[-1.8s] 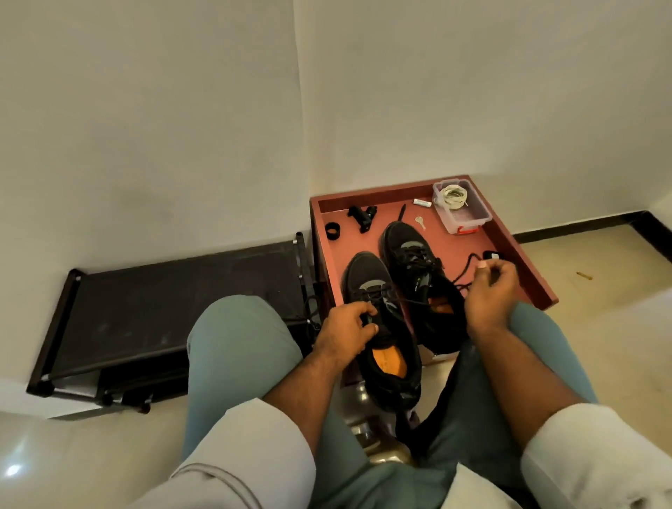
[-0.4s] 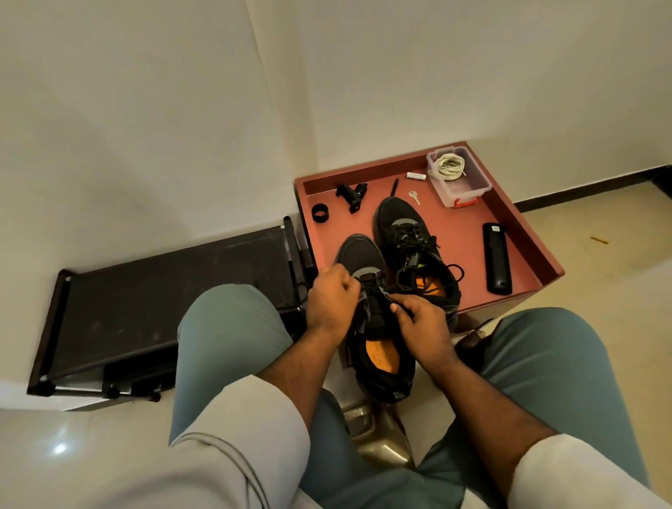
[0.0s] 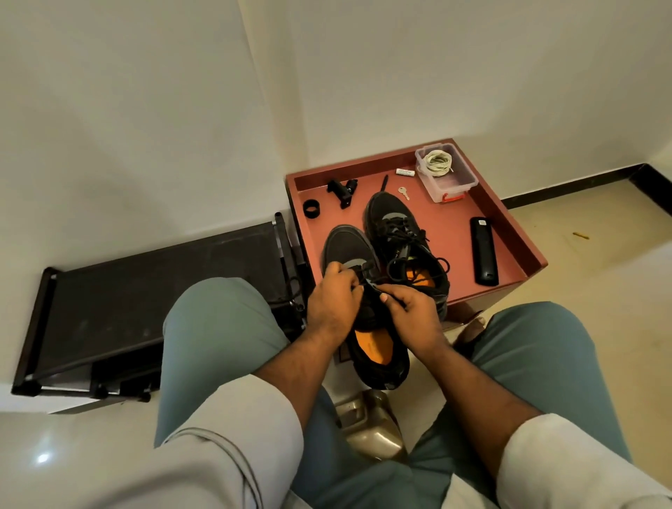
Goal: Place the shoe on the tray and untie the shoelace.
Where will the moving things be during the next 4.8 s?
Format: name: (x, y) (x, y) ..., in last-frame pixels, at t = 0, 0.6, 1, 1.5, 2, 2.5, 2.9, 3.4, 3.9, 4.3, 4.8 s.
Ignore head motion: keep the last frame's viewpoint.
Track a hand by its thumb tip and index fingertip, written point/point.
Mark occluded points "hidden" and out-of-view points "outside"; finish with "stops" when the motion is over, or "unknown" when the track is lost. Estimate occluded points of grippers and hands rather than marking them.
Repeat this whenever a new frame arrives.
black shoelace: (365, 281) (362, 281) (345, 285) (353, 282) (364, 281) (324, 293) (263, 256) (349, 278) (351, 277) (370, 264) (348, 275)
left hand: (361, 283)/(358, 281) (356, 280)/(351, 277) (317, 266)/(304, 244) (334, 266)/(333, 272) (363, 282)/(360, 258) (268, 255)/(275, 246) (364, 293)/(348, 299) (341, 295)/(338, 281) (344, 294)/(339, 280) stops
right hand: (385, 297)/(377, 286) (379, 294)/(371, 282) (384, 296)/(378, 285) (384, 299)/(377, 287) (384, 296)/(378, 285) (385, 295)/(379, 284) (379, 294)/(375, 284) (366, 288)/(355, 269) (365, 279)/(356, 252) (401, 229)/(400, 230) (352, 277)/(349, 272)

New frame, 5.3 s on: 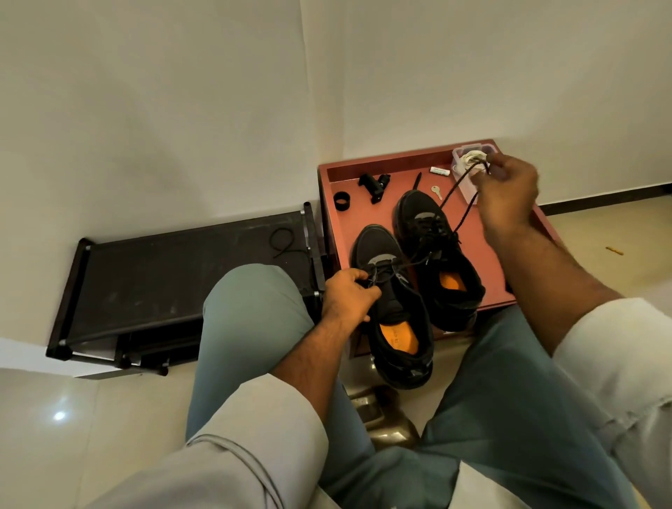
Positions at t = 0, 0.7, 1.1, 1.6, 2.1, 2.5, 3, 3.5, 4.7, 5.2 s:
black shoelace: (458, 199) (384, 271) (421, 246) (383, 268) (384, 271) (375, 259) (352, 260) (310, 252) (335, 260) (307, 250)
left hand: (378, 289)/(368, 274) (378, 287)/(373, 274) (383, 274)/(378, 273) (380, 267)/(379, 255) (380, 267)/(381, 272) (362, 245)/(371, 249) (353, 259)/(344, 249) (376, 273)/(374, 274) (277, 240)/(278, 233) (375, 277)/(368, 277)
right hand: (468, 165)/(483, 154) (387, 284)/(382, 275) (417, 241)/(428, 215) (403, 288)/(395, 272) (405, 292)/(395, 276) (411, 287)/(400, 272) (415, 292)/(402, 279) stops

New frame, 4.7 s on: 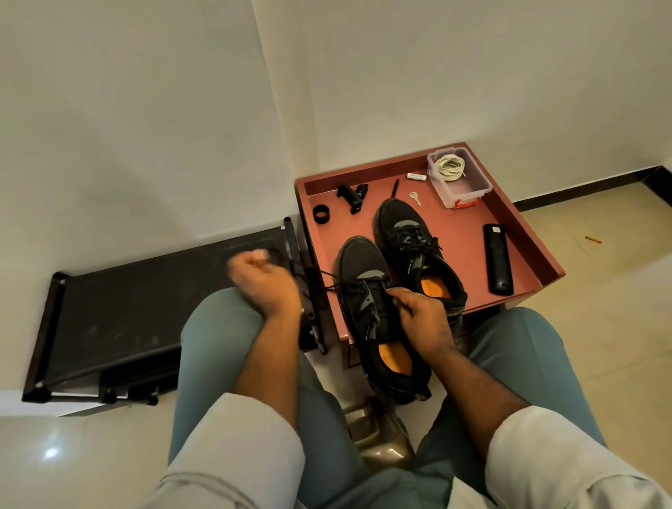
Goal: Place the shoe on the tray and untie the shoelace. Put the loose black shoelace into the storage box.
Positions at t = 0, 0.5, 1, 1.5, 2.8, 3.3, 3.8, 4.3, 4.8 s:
black sneaker with orange insole: (379, 318) (378, 319) (377, 319) (380, 320) (380, 319) (381, 318) (380, 295) (380, 288) (376, 277)
black sneaker with orange insole: (421, 261) (421, 261) (421, 261) (421, 261) (421, 261) (421, 261) (421, 261) (450, 252) (455, 292)
black shoelace: (315, 277) (286, 269) (273, 255) (283, 271) (456, 210) (459, 249) (465, 216) (464, 236) (464, 236)
left hand: (254, 262)/(255, 255) (357, 290)/(350, 291) (291, 258)/(252, 239) (378, 296)/(374, 285) (383, 295)/(373, 286) (383, 294)/(373, 287) (369, 269)/(362, 265) (359, 288)/(365, 267) (380, 265)/(379, 244)
right hand: (400, 303)/(387, 289) (397, 304)/(386, 289) (385, 294)/(382, 284) (382, 270)/(379, 273) (495, 184)/(496, 172) (393, 268)/(390, 266) (492, 171)/(484, 168) (437, 271)/(439, 266) (455, 314)/(443, 297)

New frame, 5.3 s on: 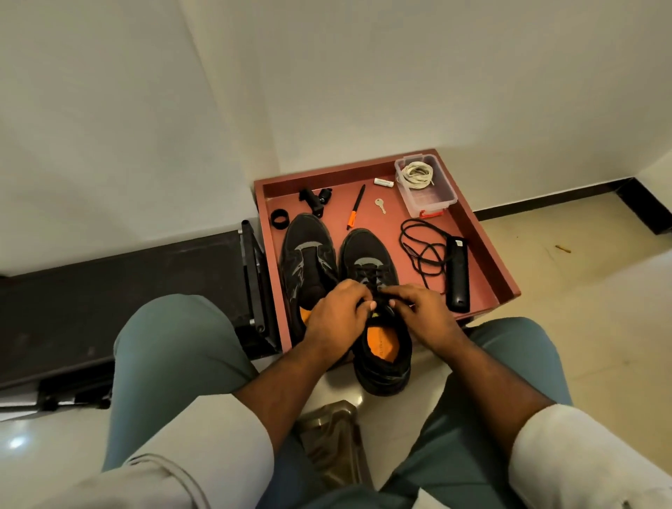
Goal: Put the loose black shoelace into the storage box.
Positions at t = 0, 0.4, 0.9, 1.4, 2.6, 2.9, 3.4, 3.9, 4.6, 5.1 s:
black sneaker with orange insole: (376, 309) (366, 328) (365, 328) (370, 330) (380, 331) (386, 327) (384, 323) (377, 318) stops
black shoelace: (371, 281) (366, 294) (248, 263) (370, 298) (405, 259) (441, 225) (379, 295) (372, 290) (359, 297) (372, 295)
left hand: (373, 301)/(369, 304) (357, 293)/(357, 298) (179, 229)/(158, 216) (367, 307)/(365, 294) (284, 257)/(227, 210) (391, 322)/(382, 286) (377, 314)/(383, 295) (365, 287)/(359, 291) (340, 273)/(332, 257) (357, 279)/(358, 279)
right hand: (395, 303)/(383, 289) (385, 299)/(385, 302) (380, 304)/(378, 291) (374, 310)/(379, 312) (420, 225)/(426, 218) (440, 160)/(444, 161) (402, 310)/(397, 301) (398, 309)/(394, 300) (405, 307)/(401, 296) (398, 309)/(396, 299)

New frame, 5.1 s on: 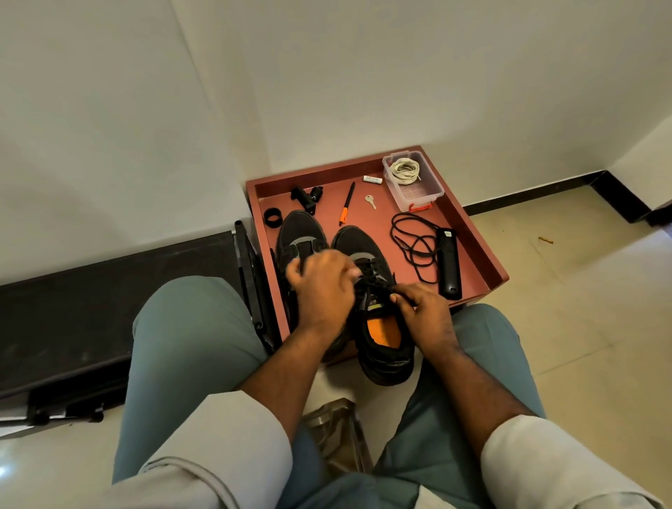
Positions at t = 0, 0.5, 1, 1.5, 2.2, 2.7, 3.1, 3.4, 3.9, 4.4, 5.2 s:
black shoelace: (369, 280) (371, 281) (343, 289) (382, 280) (410, 281) (403, 271) (376, 278) (374, 277) (373, 283) (361, 281) (364, 278)
left hand: (353, 267)/(354, 268) (360, 276)/(353, 245) (315, 244)/(293, 234) (368, 296)/(360, 286) (362, 297)/(355, 286) (364, 299)/(356, 288) (375, 296)/(373, 258) (376, 297)/(370, 276) (379, 294)/(372, 274) (347, 270)/(338, 255) (346, 265)/(346, 264)
right hand: (394, 296)/(392, 287) (389, 297)/(389, 285) (388, 301)/(386, 270) (397, 283)/(398, 282) (446, 273)/(452, 264) (456, 241)/(459, 236) (380, 294)/(390, 267) (390, 306)/(382, 284) (389, 311)/(381, 289) (390, 307)/(385, 287) (392, 308)/(385, 286)

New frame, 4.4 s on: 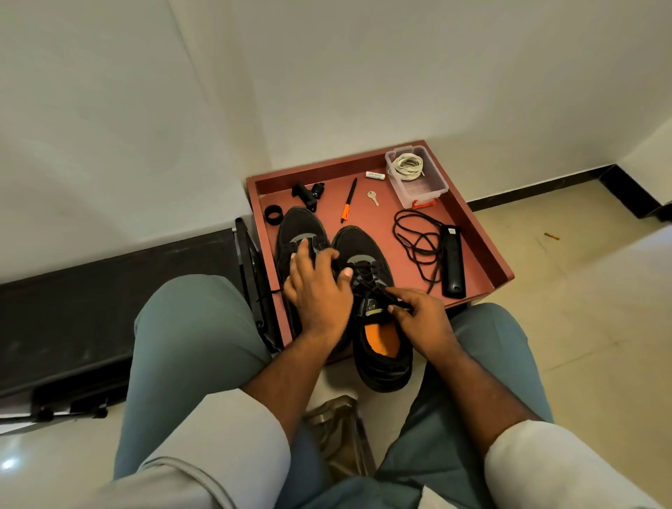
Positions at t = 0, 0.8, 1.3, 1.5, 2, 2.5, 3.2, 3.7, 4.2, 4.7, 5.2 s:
black shoelace: (362, 280) (365, 277) (374, 279) (374, 280) (329, 277) (325, 275) (348, 278) (383, 283) (404, 277) (385, 276) (368, 277)
left hand: (348, 269)/(339, 254) (347, 265)/(348, 263) (382, 300)/(378, 280) (374, 293)/(371, 287) (271, 241)/(274, 243) (263, 240)/(263, 239) (342, 260)/(336, 251) (360, 300)/(355, 289) (361, 299)/(351, 289) (363, 297)/(355, 288) (364, 299)/(357, 284)
right hand: (392, 307)/(387, 286) (394, 308)/(387, 285) (392, 309)/(383, 287) (389, 309)/(383, 286) (384, 309)/(386, 283) (388, 311)/(381, 286) (373, 304)/(372, 276) (397, 283)/(401, 272) (428, 267)/(426, 262) (401, 272)/(401, 260) (364, 303)/(366, 296)

